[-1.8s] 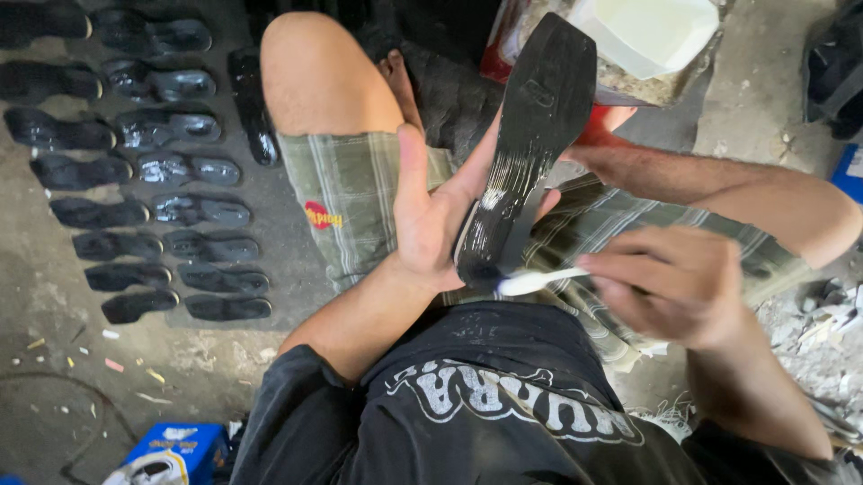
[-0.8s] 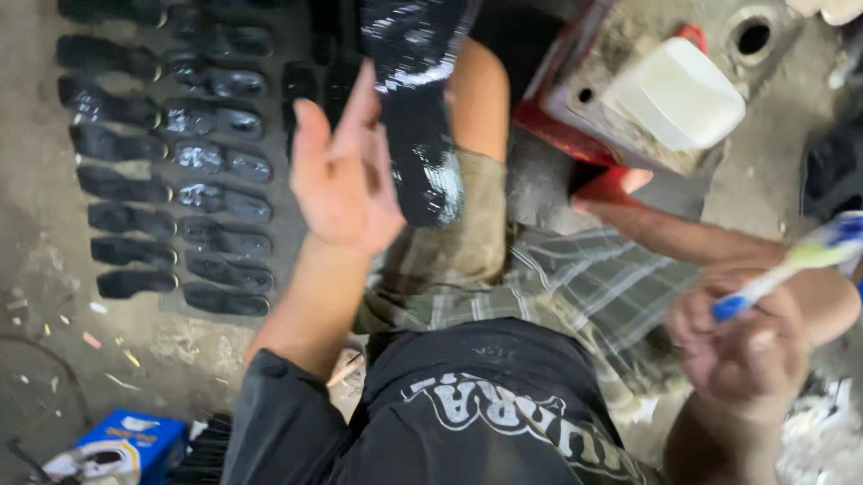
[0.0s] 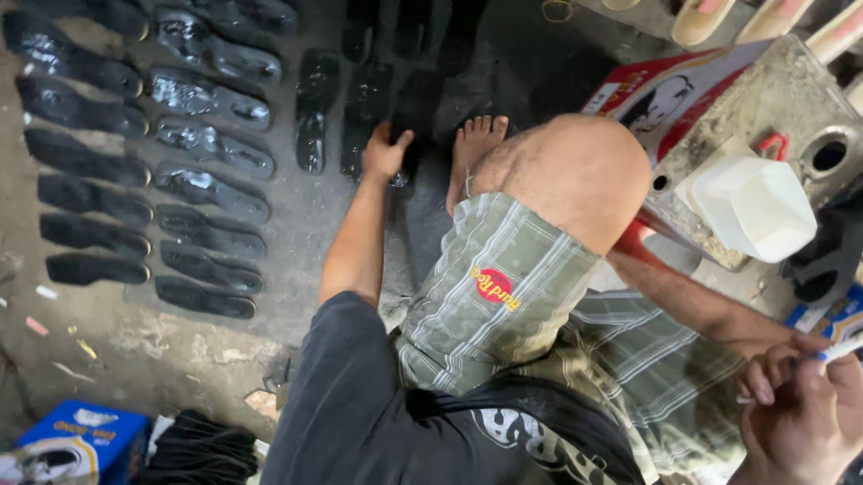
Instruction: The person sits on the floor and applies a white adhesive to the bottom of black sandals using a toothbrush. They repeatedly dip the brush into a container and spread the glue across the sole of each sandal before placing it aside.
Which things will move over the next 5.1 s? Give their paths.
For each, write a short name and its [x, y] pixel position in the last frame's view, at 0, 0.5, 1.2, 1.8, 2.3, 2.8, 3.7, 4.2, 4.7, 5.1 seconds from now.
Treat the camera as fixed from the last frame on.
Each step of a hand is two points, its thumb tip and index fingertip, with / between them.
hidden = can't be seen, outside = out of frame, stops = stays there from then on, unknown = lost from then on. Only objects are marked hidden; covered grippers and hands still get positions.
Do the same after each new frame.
white and blue toothbrush: [833, 353] outside outside outside [862, 274] outside stops
black sandal sole: hidden hidden hidden hidden hidden [673, 431] [644, 420] outside outside outside
red square metal tin: [735, 148] [735, 148] [794, 202] [783, 230] stops
left hand: [413, 129]/[390, 116] [711, 87]/[725, 26] [754, 185]/[783, 150] [752, 210]/[766, 168] [722, 213]/[744, 175] [681, 196]/[682, 168] [638, 192]/[640, 164] [720, 189]/[729, 154] [759, 170]/[770, 124] [757, 171]/[767, 126]
right hand: [822, 368]/[801, 359] outside/[845, 278] [845, 295]/[837, 298] outside outside unknown

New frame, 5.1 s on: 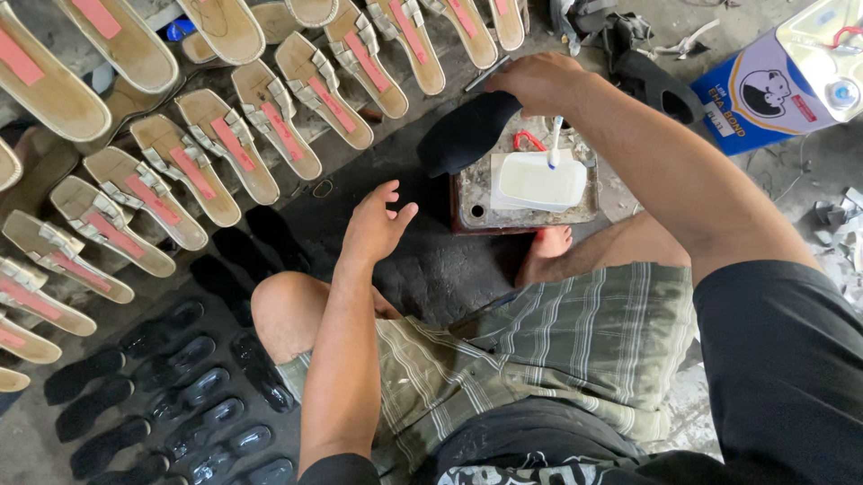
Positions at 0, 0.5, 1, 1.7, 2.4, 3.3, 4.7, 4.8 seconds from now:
white and blue toothbrush: [556, 139] [556, 139] [546, 126] [578, 162] [569, 170] [508, 287] [530, 287] [530, 273]
black sandal sole: hidden [466, 96] [432, 328] [423, 361] [443, 365] [466, 368] [450, 370] [451, 371]
black sandal sole: [472, 131] [457, 163] [457, 163] [457, 163] [457, 163] hidden hidden hidden
left hand: [413, 208]/[394, 182] [432, 208]/[394, 168] [414, 296]/[453, 255] [365, 311]/[434, 300] [364, 325]/[453, 294] [370, 341]/[465, 288] [345, 348]/[452, 306] [344, 350]/[453, 307]
right hand: [529, 119]/[489, 89] [505, 118]/[497, 69] [560, 142]/[534, 129] [591, 186]/[583, 163] [571, 192]/[559, 180] [515, 312]/[512, 307] [547, 300]/[539, 288] [548, 294]/[540, 285]

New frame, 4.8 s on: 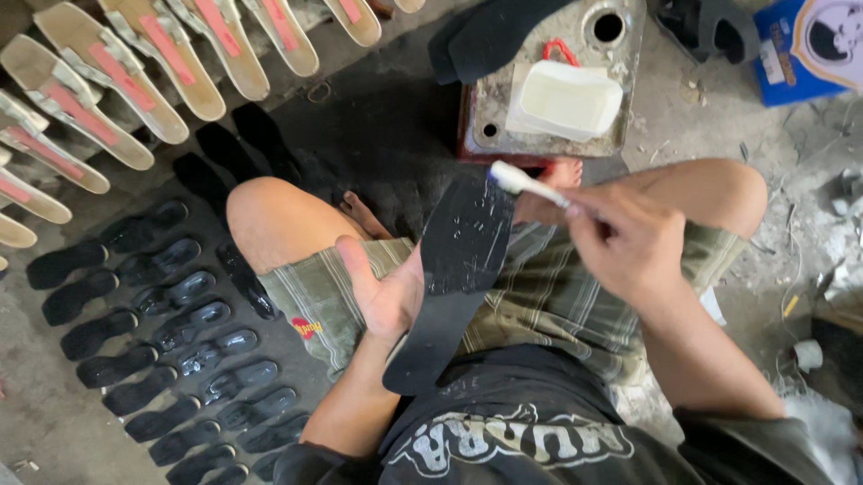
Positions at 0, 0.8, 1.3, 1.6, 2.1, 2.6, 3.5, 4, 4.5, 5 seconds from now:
white and blue toothbrush: [550, 194] [608, 103] [661, 145] [533, 250] [530, 209] [503, 299] [513, 290] hidden hidden hidden
black sandal sole: [453, 280] [490, 267] [503, 283] [482, 241] [492, 252] [460, 222] [441, 211] [252, 220] [291, 165] [291, 101]
left hand: [337, 243]/[464, 213] [397, 232]/[481, 223] [404, 240]/[512, 249] [368, 236]/[479, 212] [365, 250]/[495, 229] [349, 240]/[459, 192] [326, 227]/[442, 183] [195, 275]/[244, 214] [294, 160]/[285, 158] [285, 132]/[268, 135]
right hand: [577, 208]/[570, 195] [625, 104]/[620, 96] [680, 172]/[673, 160] [559, 250]/[552, 234] [557, 221]/[549, 213] [525, 281]/[522, 278] [536, 281]/[532, 277] [742, 210]/[729, 210] [748, 170]/[738, 193] unknown

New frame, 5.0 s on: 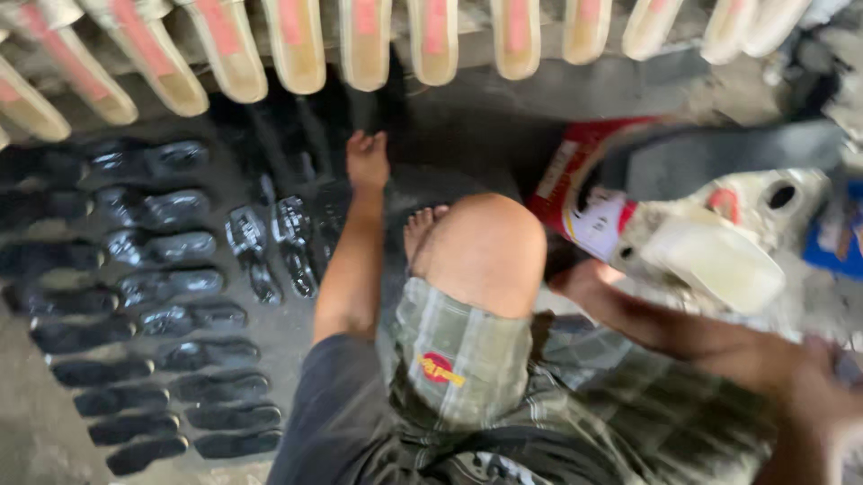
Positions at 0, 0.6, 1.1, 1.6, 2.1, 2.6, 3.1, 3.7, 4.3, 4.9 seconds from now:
white and blue toothbrush: hidden [665, 141] outside [779, 275] [788, 359] [677, 407] [694, 407] [690, 424] [667, 457] [818, 313]
black sandal sole: [728, 154] [676, 156] [805, 344] [554, 408] [547, 398] [618, 439] [588, 423] [582, 424] [546, 355] [582, 385]
left hand: [384, 122]/[361, 115] [339, 259]/[320, 234] [669, 404]/[729, 357] [561, 365]/[605, 343] [483, 314]/[587, 316] [546, 360]/[644, 337] [504, 341]/[616, 342] [467, 322]/[595, 313] [501, 297]/[537, 274] [511, 323]/[599, 342]

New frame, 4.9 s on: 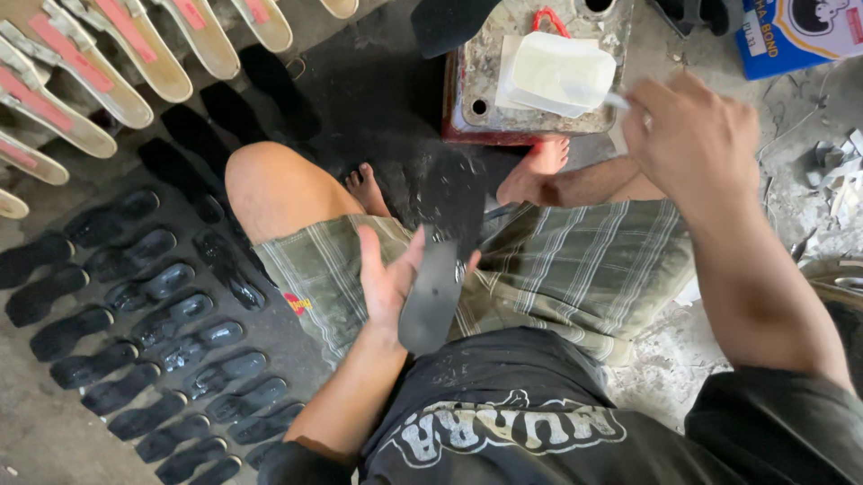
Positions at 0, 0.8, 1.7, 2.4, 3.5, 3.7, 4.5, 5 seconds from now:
white and blue toothbrush: [620, 102] [512, 211] [506, 239] [516, 221] hidden hidden outside [523, 81]
black sandal sole: [441, 253] [474, 249] [461, 220] [453, 221] [291, 170] [309, 123] [325, 67] [325, 67]
black sandal sole: [452, 23] [452, 23] [452, 23] [452, 23] [452, 23] [452, 23] outside outside
left hand: [357, 225]/[451, 214] [366, 229]/[482, 206] [358, 229]/[469, 189] [340, 218]/[460, 183] [283, 158]/[281, 162] [310, 112]/[308, 113] [260, 217]/[246, 209] [416, 145]/[305, 87]
right hand: [636, 110]/[635, 106] [533, 224]/[524, 215] [523, 243]/[519, 235] [531, 244]/[525, 232] [728, 165]/[701, 174] [674, 149]/[666, 154] outside [485, 153]/[497, 101]

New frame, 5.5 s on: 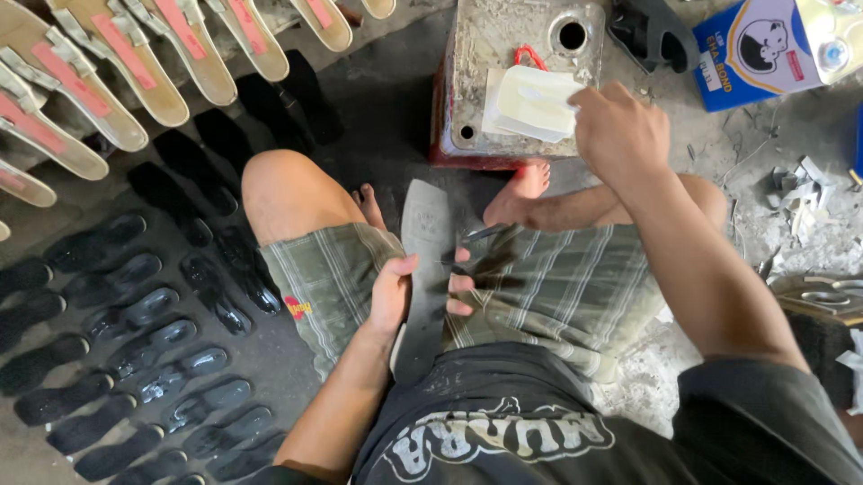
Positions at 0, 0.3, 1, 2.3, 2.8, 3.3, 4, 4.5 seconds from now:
white and blue toothbrush: [573, 108] [586, 117] [516, 203] [534, 223] [498, 287] [572, 115] [513, 221] [513, 222]
black sandal sole: [423, 283] [424, 280] [461, 277] [428, 282] [417, 266] [440, 246] [462, 229] [475, 236]
left hand: [410, 251]/[460, 239] [406, 250]/[445, 235] [368, 238]/[472, 203] [307, 239]/[410, 197] [325, 220]/[416, 186] [379, 222]/[452, 215] [363, 220]/[470, 197] [366, 230]/[477, 207]
right hand: [585, 114]/[577, 105] [600, 123]/[596, 116] [529, 217]/[527, 205] [552, 239]/[545, 225] [528, 265]/[524, 260] [584, 121]/[582, 113] [532, 231]/[532, 224] [541, 225]/[536, 216]

